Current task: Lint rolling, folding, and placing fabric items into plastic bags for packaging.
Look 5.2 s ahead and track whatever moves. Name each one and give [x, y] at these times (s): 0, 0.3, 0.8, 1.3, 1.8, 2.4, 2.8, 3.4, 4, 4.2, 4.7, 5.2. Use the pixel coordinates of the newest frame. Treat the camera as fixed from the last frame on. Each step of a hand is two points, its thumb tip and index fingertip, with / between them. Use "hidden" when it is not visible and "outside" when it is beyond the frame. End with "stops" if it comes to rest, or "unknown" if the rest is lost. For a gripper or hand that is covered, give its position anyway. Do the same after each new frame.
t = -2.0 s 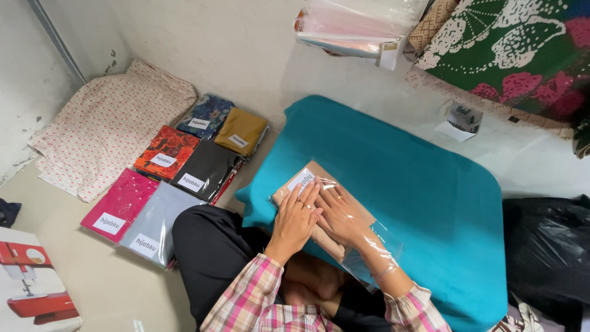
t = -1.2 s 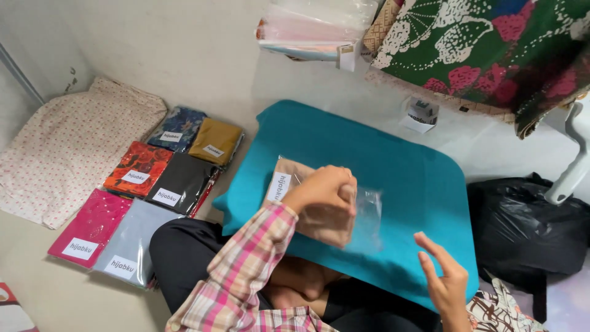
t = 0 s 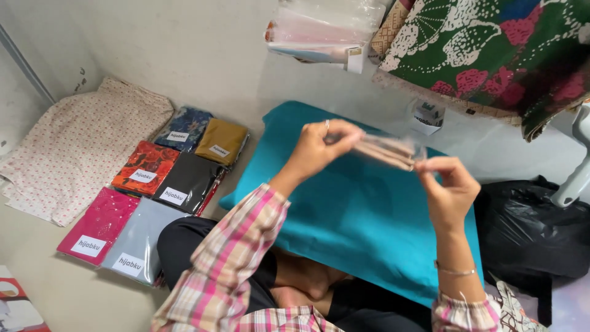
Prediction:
tan folded hijab in clear plastic bag: [383, 152] [340, 197] stops
left hand: [357, 141]/[359, 135] [304, 240]/[316, 230] [301, 238]/[313, 229] [315, 213]/[311, 223] [315, 210]/[310, 212] [316, 209]/[311, 209] [303, 204]/[303, 195] [352, 199]/[339, 178] [343, 198]/[341, 178] stops
right hand: [414, 167]/[424, 167] [370, 249]/[371, 236] [367, 256]/[359, 245] [370, 227]/[359, 237] [369, 230]/[375, 214] [321, 196]/[325, 176] [320, 196]/[324, 176] [329, 208]/[329, 178] [338, 198]/[345, 174] stops

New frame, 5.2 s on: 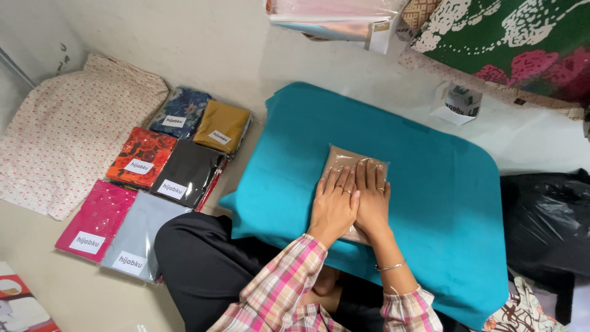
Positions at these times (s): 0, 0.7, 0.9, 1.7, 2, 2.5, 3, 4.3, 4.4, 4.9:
tan folded hijab in clear plastic bag: [353, 192] [354, 192] [349, 187] [369, 191] [343, 205] [339, 205] [340, 203] [218, 186] [138, 193] [88, 239]
left hand: [360, 192]/[353, 170] [329, 252]/[338, 221] [322, 241]/[336, 211] [361, 166]/[355, 153] [332, 161]/[317, 150] [342, 187]/[342, 165] [336, 182]/[328, 158] [189, 194]/[181, 173] [111, 196]/[97, 179] [60, 226]/[52, 218]
right hand: [350, 188]/[359, 164] [369, 252]/[370, 229] [373, 236]/[369, 222] [413, 187]/[420, 167] [372, 176]/[387, 159] [341, 194]/[345, 172] [340, 195]/[342, 174] [381, 199]/[385, 185] [380, 200]/[385, 185] [377, 197]/[381, 185]

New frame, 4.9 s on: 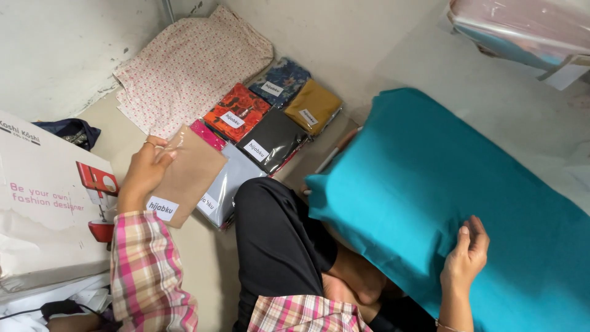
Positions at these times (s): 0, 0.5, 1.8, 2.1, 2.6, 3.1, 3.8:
tan folded hijab in clear plastic bag: [184, 175] [183, 152] [171, 191] stops
left hand: [169, 156]/[165, 147] [173, 136]/[171, 127] [304, 207]/[300, 191] [312, 233]/[336, 195] [312, 207]/[335, 186] [318, 202]/[309, 211] [352, 222]/[363, 188]
right hand: [466, 230]/[472, 219] [464, 228]/[469, 219] [445, 238]/[450, 225] [511, 313]/[529, 297] outside/[576, 331] outside outside

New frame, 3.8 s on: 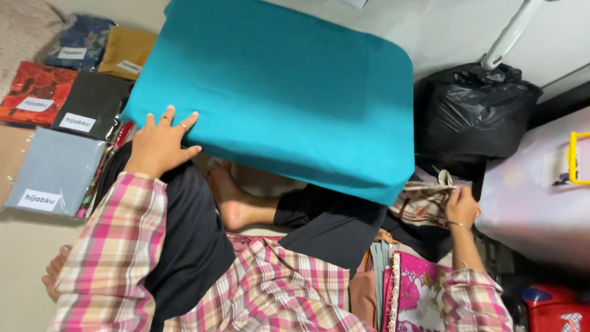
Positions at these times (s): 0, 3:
black scarf with cream floral border: [426, 210] [318, 101]
left hand: [198, 150]/[194, 115] outside
right hand: [457, 190]/[459, 191] [568, 31]/[569, 24]

